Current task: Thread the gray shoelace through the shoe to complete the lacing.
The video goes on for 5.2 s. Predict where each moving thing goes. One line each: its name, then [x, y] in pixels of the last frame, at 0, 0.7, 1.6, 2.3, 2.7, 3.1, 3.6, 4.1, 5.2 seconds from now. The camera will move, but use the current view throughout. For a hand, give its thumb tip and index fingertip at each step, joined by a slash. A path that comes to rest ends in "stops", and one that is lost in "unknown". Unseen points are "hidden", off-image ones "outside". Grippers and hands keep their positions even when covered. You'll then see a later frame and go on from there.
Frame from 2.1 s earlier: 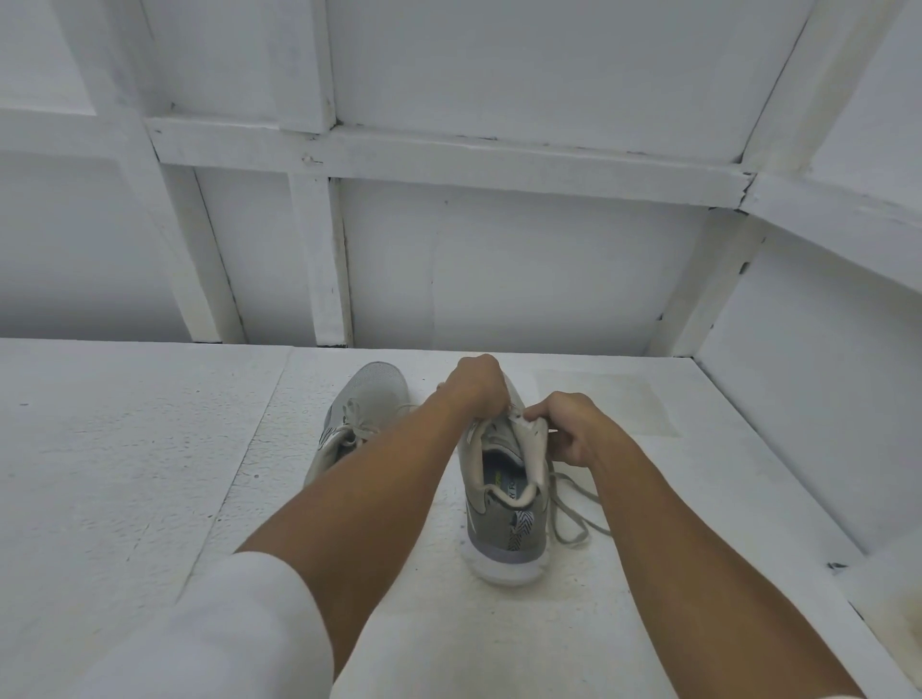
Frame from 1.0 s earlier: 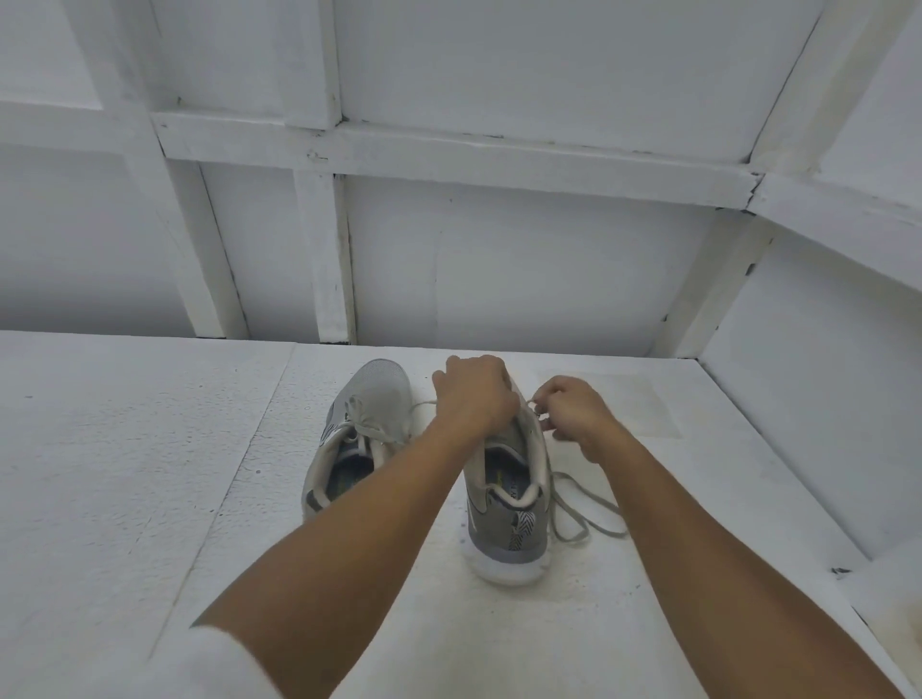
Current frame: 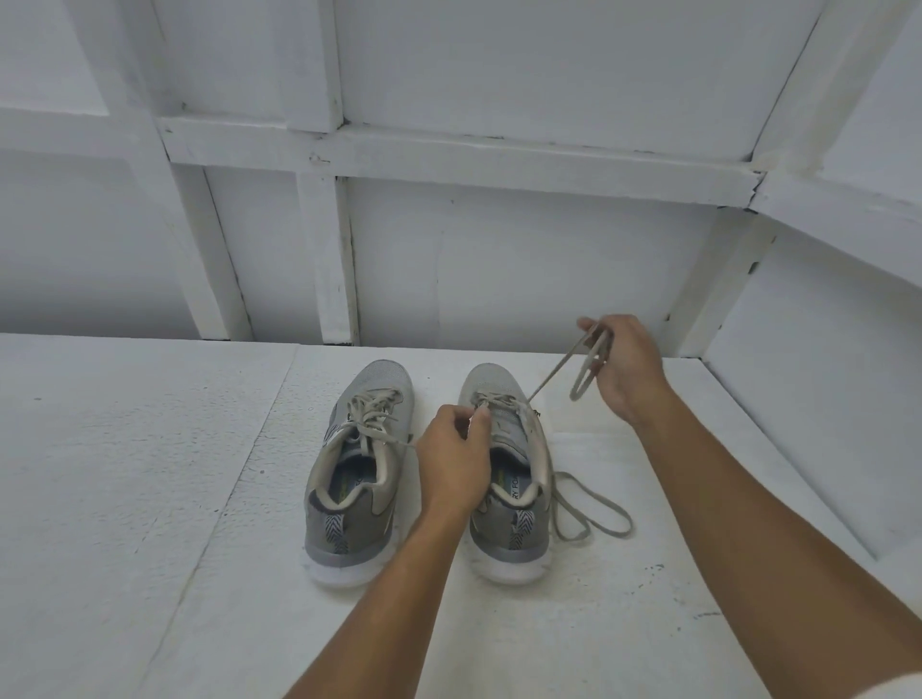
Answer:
gray shoelace: [576, 360] [597, 373] [571, 423] [564, 445] [594, 464] [562, 435] [566, 445] [563, 472] [563, 477]
left hand: [481, 404]/[479, 416] [527, 376]/[545, 367] [564, 336]/[565, 332] [589, 399]/[595, 390] [566, 394]/[575, 387] [481, 392]/[462, 407] [485, 392]/[476, 406] [463, 404]/[471, 404] [464, 405]/[471, 405]
right hand: [601, 328]/[600, 324] [623, 303]/[631, 314] [586, 368]/[591, 339] [590, 313]/[581, 313] [588, 279]/[574, 282] [562, 328]/[556, 313] [512, 366]/[509, 370] [503, 401]/[496, 408] [498, 408]/[496, 415]

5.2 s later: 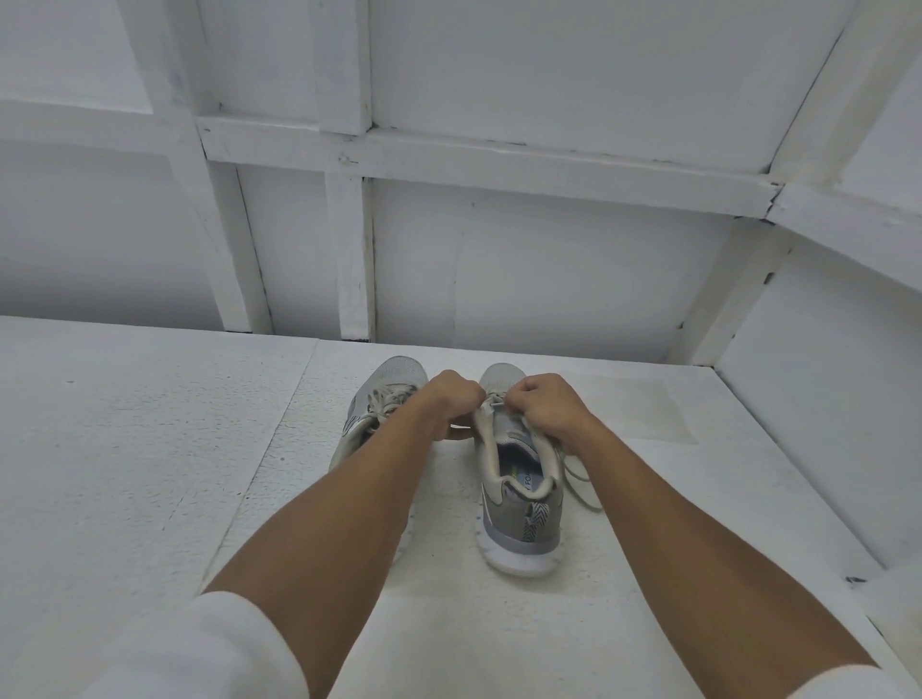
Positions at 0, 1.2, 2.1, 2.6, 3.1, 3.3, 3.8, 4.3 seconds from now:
gray shoelace: [575, 476] [514, 404] [483, 379] [474, 399] [534, 406] stops
left hand: [480, 402]/[486, 402] [466, 409]/[462, 413] [457, 286]/[454, 302] [467, 338]/[458, 351] [524, 388]/[534, 396] [528, 397]/[536, 399] stops
right hand: [513, 406]/[511, 412] [538, 420]/[546, 432] [522, 406]/[536, 420] [555, 424]/[552, 422] [554, 424]/[548, 422] stops

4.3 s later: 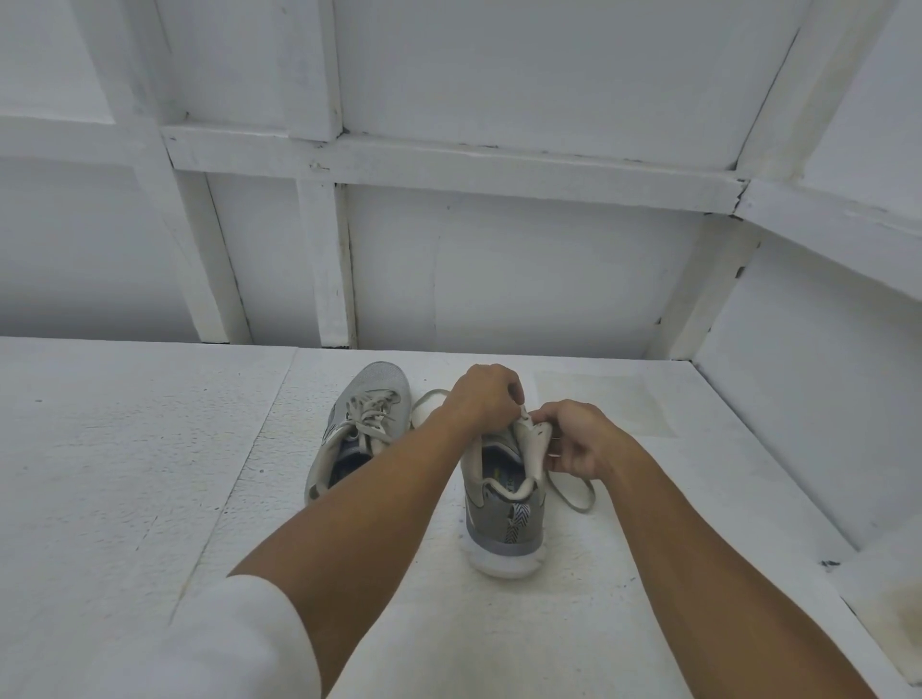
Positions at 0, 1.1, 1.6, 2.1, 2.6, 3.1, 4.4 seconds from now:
gray shoelace: [519, 411] [535, 418] [555, 397] [567, 431] [562, 426] [562, 403] [529, 413]
left hand: [509, 402]/[519, 401] [482, 418]/[471, 422] [476, 422]/[466, 420] [533, 393]/[539, 394] [572, 354]/[575, 340] [568, 395]/[575, 375] [470, 396]/[477, 394]
right hand: [533, 421]/[525, 422] [531, 409]/[525, 398] [638, 349]/[635, 347] [607, 369]/[603, 378] [564, 390]/[562, 371] [576, 333]/[565, 333] [494, 374]/[490, 377]

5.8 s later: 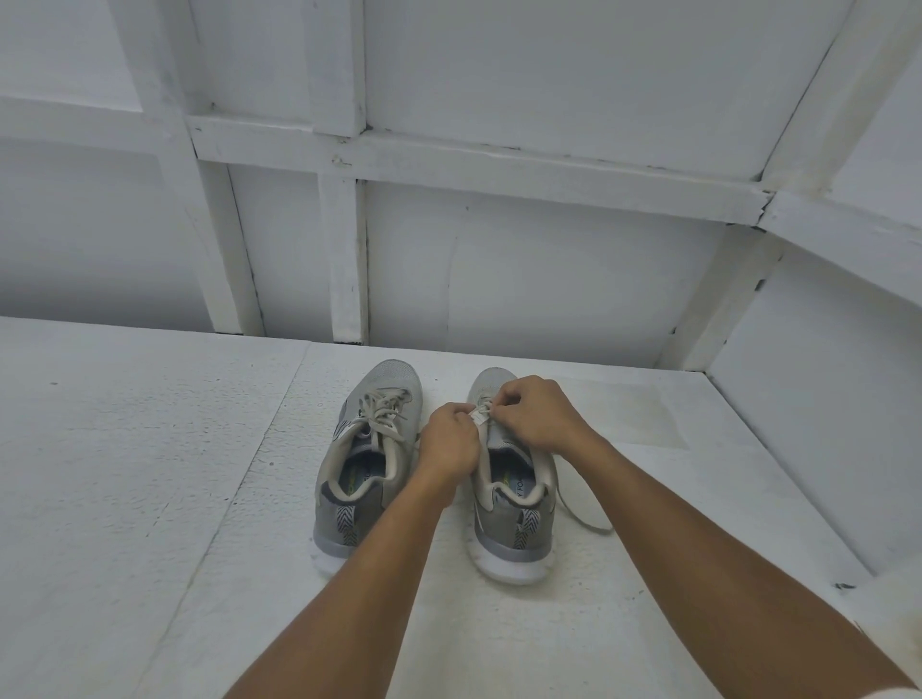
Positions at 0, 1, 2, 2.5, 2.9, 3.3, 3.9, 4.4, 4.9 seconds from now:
gray shoelace: [497, 408] [487, 408] [502, 408] [478, 391] [479, 394] [528, 413] stops
left hand: [455, 416]/[473, 407] [459, 414]/[482, 430] [464, 419]/[461, 425] [431, 341]/[431, 341] [489, 347]/[507, 352] [518, 401]/[526, 402] [516, 408]/[526, 409] [519, 406]/[528, 407] [518, 406]/[523, 394]
right hand: [500, 409]/[491, 416] [494, 410]/[493, 419] [529, 423]/[550, 430] [529, 420]/[540, 435] [529, 411]/[533, 430] [548, 417]/[542, 441] [563, 429]/[549, 441] stops

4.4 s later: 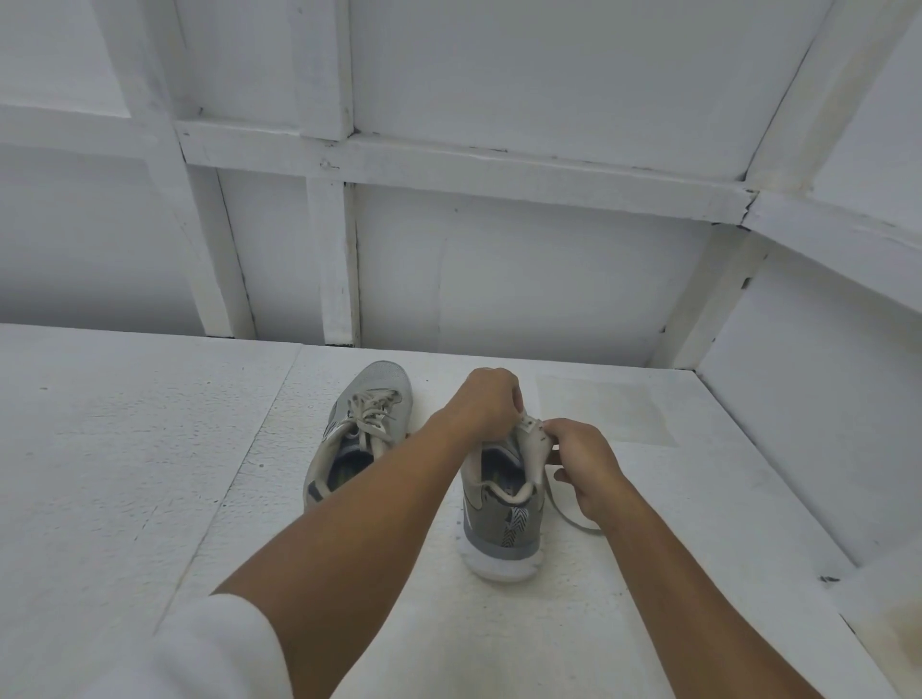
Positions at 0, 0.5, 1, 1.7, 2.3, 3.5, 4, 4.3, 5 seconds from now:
gray shoelace: [520, 417] [520, 416] [524, 416] [525, 415] [525, 417] [519, 416] [567, 402] [576, 398] [601, 401]
left hand: [507, 405]/[516, 406] [506, 405]/[511, 393] [509, 411]/[514, 395] [521, 409]/[525, 403] [524, 420]/[524, 406] [485, 418]/[475, 414] [483, 411]/[477, 419] [478, 409]/[476, 408] [535, 415]/[536, 422]
right hand: [552, 428]/[534, 434] [552, 429]/[533, 436] [551, 428]/[532, 435] [546, 432]/[536, 434] [544, 433]/[534, 434] [526, 413]/[527, 422] [697, 332]/[708, 333] [727, 306]/[740, 310] [782, 292]/[800, 294]

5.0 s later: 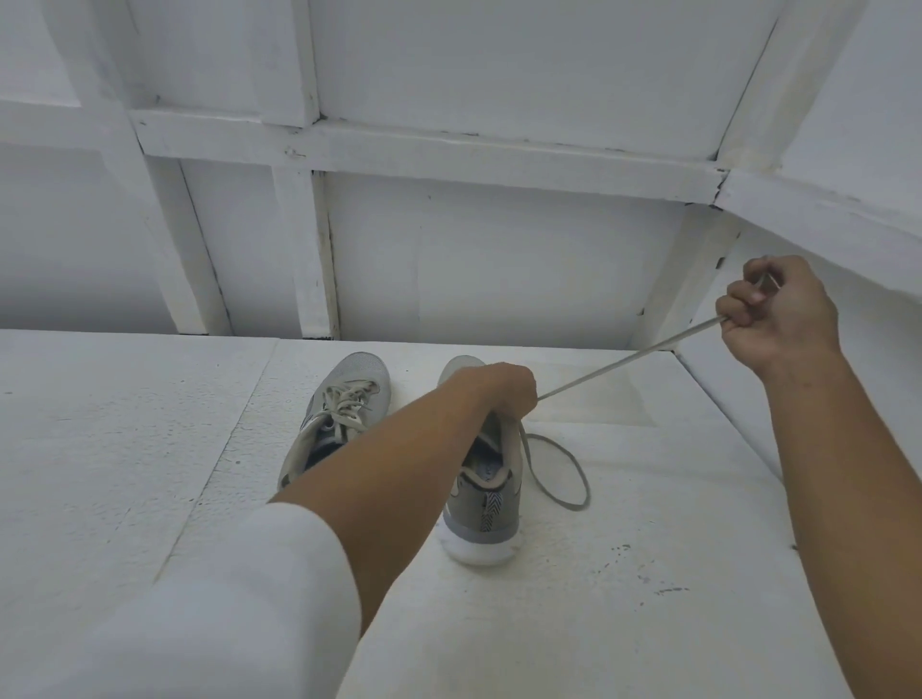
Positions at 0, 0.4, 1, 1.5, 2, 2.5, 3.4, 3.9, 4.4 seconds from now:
gray shoelace: [576, 383] [545, 419] [516, 380] [543, 447] [534, 437] [471, 397] [463, 394] [469, 392] [477, 395]
left hand: [513, 400]/[515, 407] [519, 361]/[525, 365] [547, 314]/[559, 303] [542, 401]/[554, 392] [464, 396]/[456, 392] [425, 404]/[442, 405] [422, 406]/[443, 413] [423, 373]/[437, 386] [428, 388]/[429, 393]
right hand: [749, 268]/[765, 269] [616, 336]/[618, 334] [527, 362]/[510, 344] [545, 298]/[542, 299] [485, 350]/[483, 362] [467, 388]/[464, 398] [458, 390]/[455, 399] [464, 395]/[468, 383] [500, 421]/[507, 431]

